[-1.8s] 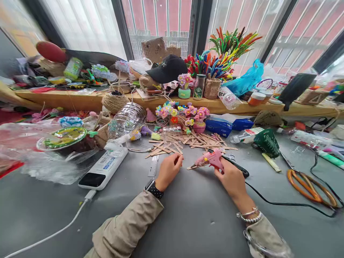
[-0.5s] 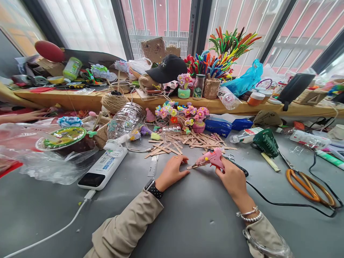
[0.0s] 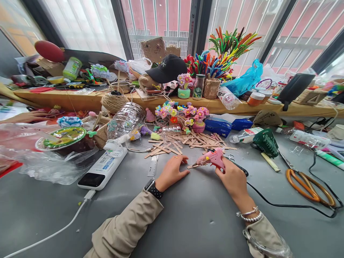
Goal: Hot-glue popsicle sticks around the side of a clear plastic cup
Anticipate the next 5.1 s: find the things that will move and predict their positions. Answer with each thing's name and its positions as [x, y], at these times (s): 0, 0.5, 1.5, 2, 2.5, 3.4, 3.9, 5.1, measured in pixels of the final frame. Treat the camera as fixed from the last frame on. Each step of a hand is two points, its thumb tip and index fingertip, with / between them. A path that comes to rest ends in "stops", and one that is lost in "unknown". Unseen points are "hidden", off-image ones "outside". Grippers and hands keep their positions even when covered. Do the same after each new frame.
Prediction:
pink hot glue gun: [214, 158] [216, 157] [218, 156] [217, 157] [216, 157] [221, 156] [218, 156] [222, 156]
right hand: [218, 167]/[218, 160] [219, 166]/[220, 160] [223, 166]/[222, 160] [222, 165]/[221, 158] [220, 166]/[220, 158] [225, 166]/[224, 159] [223, 166]/[222, 158] [228, 165]/[227, 158]

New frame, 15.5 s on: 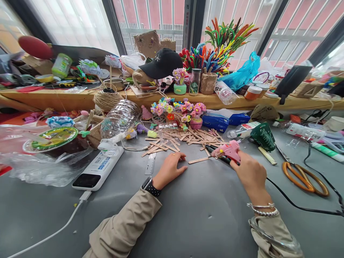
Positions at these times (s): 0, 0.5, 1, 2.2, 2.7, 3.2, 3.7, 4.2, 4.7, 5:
pink hot glue gun: [230, 150] [230, 150] [231, 150] [235, 148] [239, 147] [237, 147] [240, 146] [255, 146] [257, 151] [250, 151]
left hand: [186, 167]/[186, 158] [186, 168]/[186, 158] [186, 167]/[186, 158] [187, 167]/[187, 158] [187, 168]/[187, 158] [195, 158]/[195, 149] [198, 156]/[198, 154] [170, 150]/[168, 152] [171, 150]/[168, 154] [169, 147]/[166, 158]
right hand: [234, 159]/[235, 153] [234, 159]/[235, 153] [234, 159]/[236, 153] [230, 156]/[237, 156] [231, 152]/[233, 158] [229, 152]/[229, 158] [232, 150]/[232, 156] [244, 149]/[248, 154] [248, 153]/[253, 158] [241, 154]/[249, 158]

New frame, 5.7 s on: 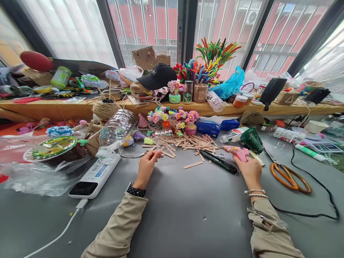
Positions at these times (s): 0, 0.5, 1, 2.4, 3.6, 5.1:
pink hot glue gun: [240, 153] [240, 153] [240, 153] [238, 153] [232, 155] [233, 157]
black utility knife: [219, 162] [219, 162] [219, 162] [206, 177] [133, 174] [133, 174]
left hand: [161, 152]/[161, 157] [142, 158]/[136, 171] [181, 174]/[176, 178] [212, 187]/[217, 184] [183, 175]/[182, 162] [185, 173]/[185, 161]
right hand: [234, 157]/[240, 161] [233, 155]/[238, 161] [233, 155]/[237, 162] [231, 156]/[236, 162] [226, 158]/[237, 158] [206, 168]/[203, 156]

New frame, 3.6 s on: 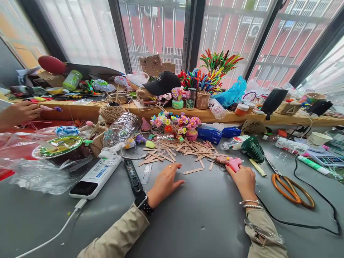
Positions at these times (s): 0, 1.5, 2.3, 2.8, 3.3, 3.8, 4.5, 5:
left hand: [183, 181]/[182, 167] [184, 179]/[185, 166] [185, 174]/[189, 167] [173, 165]/[177, 162] [176, 167]/[179, 164] [186, 176]/[185, 166] [191, 179]/[189, 171] [193, 177]/[191, 172]
right hand: [227, 165]/[237, 166] [206, 174]/[203, 162] [202, 174]/[202, 164] [201, 173]/[202, 170] [201, 172]/[203, 172] stops

